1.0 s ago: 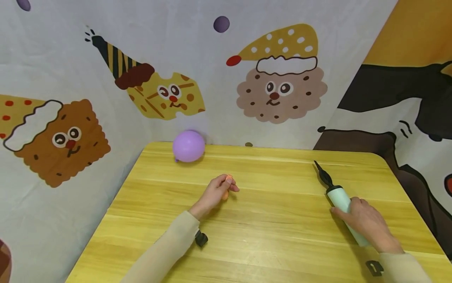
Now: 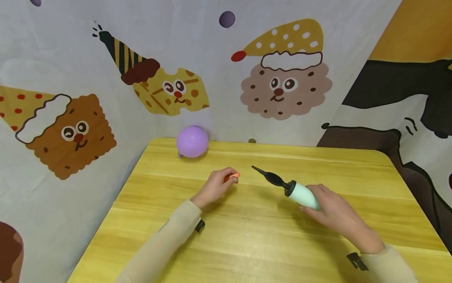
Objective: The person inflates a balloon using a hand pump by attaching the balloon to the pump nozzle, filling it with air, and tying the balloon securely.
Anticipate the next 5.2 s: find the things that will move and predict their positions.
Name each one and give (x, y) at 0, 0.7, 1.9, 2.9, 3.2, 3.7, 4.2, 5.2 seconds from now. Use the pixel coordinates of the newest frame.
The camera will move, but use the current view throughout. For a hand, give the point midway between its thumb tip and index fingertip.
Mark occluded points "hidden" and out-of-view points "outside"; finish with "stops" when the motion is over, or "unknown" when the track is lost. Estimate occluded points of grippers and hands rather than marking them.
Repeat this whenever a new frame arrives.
peach balloon: (234, 176) (239, 183) hidden hidden hidden (248, 167) (242, 154) (234, 150)
mint green hand pump: (300, 194) (289, 201) (284, 201) (284, 201) (283, 203) (283, 196) (278, 192) (267, 200)
left hand: (240, 179) (245, 185) (249, 187) (248, 185) (248, 184) (247, 170) (243, 159) (246, 156)
right hand: (304, 200) (296, 207) (289, 207) (288, 207) (285, 210) (284, 202) (277, 195) (265, 199)

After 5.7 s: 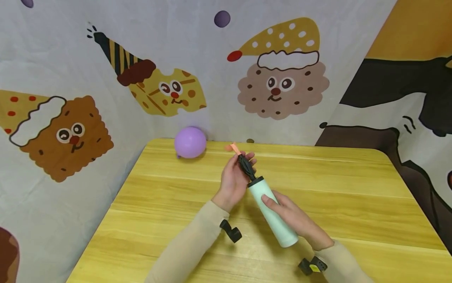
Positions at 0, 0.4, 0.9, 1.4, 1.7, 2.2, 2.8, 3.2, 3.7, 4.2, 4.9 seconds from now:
peach balloon: (234, 148) (234, 145) (230, 146) (230, 140) (232, 141) (216, 147) (214, 151) (214, 155) (193, 137) (211, 148) (179, 141)
mint green hand pump: (265, 198) (265, 192) (263, 193) (262, 193) (263, 191) (252, 192) (249, 194) (247, 196) (254, 209) (246, 198) (251, 209)
left hand: (243, 154) (246, 154) (240, 151) (248, 152) (242, 147) (227, 151) (224, 156) (226, 160) (205, 147) (224, 162) (196, 151)
right hand: (263, 196) (262, 194) (261, 194) (261, 194) (261, 193) (255, 200) (252, 203) (250, 204) (261, 222) (250, 209) (258, 222)

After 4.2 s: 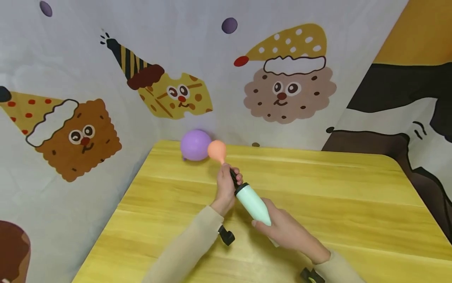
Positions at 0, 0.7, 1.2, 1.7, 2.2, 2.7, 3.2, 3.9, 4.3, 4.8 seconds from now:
peach balloon: (217, 151) (185, 143) (210, 145) (176, 146) (206, 147) (193, 146) (187, 146) (197, 142) (173, 148) (197, 151)
mint green hand pump: (251, 201) (256, 213) (249, 199) (247, 212) (247, 201) (250, 210) (246, 208) (239, 201) (254, 216) (246, 205)
left hand: (229, 166) (202, 154) (226, 162) (195, 158) (222, 164) (210, 160) (205, 159) (211, 159) (192, 158) (215, 167)
right hand: (255, 213) (263, 226) (253, 211) (255, 226) (252, 215) (257, 224) (254, 220) (245, 216) (261, 229) (253, 219)

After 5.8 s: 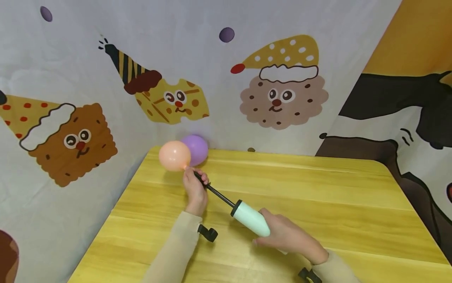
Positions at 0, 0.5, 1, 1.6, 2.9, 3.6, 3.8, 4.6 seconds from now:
peach balloon: (175, 156) (195, 158) (165, 153) (185, 158) (194, 163) (171, 165) (173, 166) (193, 151)
mint green hand pump: (247, 216) (240, 207) (249, 218) (239, 213) (240, 211) (252, 225) (251, 227) (243, 209)
left hand: (192, 169) (214, 174) (187, 165) (204, 175) (212, 181) (192, 177) (194, 181) (212, 172)
right hand: (256, 231) (247, 221) (257, 231) (246, 227) (246, 227) (259, 238) (259, 240) (248, 222)

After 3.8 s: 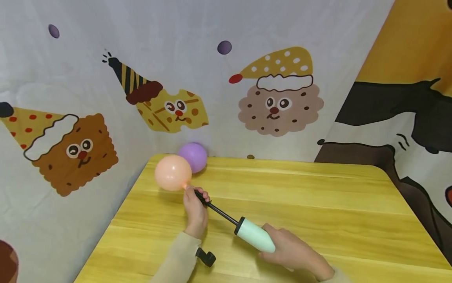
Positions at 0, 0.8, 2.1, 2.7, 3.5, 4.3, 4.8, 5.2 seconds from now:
peach balloon: (173, 173) (193, 158) (188, 170) (168, 171) (187, 166) (170, 168) (191, 169) (175, 162)
mint green hand pump: (251, 233) (243, 215) (238, 219) (252, 227) (238, 215) (256, 230) (241, 220) (245, 221)
left hand: (194, 188) (211, 179) (210, 186) (190, 181) (209, 183) (191, 182) (213, 189) (196, 178)
right hand: (259, 246) (248, 229) (246, 234) (260, 241) (245, 230) (263, 242) (245, 232) (253, 235)

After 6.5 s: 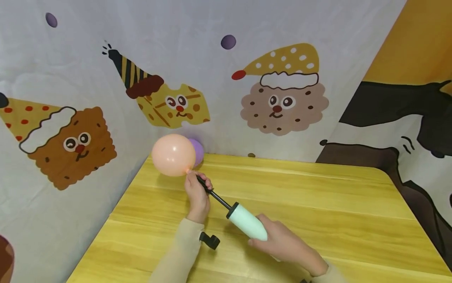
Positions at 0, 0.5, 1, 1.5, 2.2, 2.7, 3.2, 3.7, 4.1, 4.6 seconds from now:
peach balloon: (174, 155) (171, 156) (189, 162) (158, 162) (190, 162) (163, 161) (169, 166) (185, 164) (187, 164) (173, 159)
mint green hand pump: (244, 219) (246, 225) (239, 217) (251, 227) (239, 219) (247, 226) (242, 227) (236, 217) (237, 219) (249, 227)
left hand: (195, 173) (193, 175) (212, 183) (184, 175) (212, 184) (187, 176) (193, 183) (210, 186) (210, 184) (198, 176)
right hand: (251, 233) (253, 237) (243, 230) (258, 241) (244, 230) (254, 239) (249, 239) (242, 231) (242, 231) (256, 239)

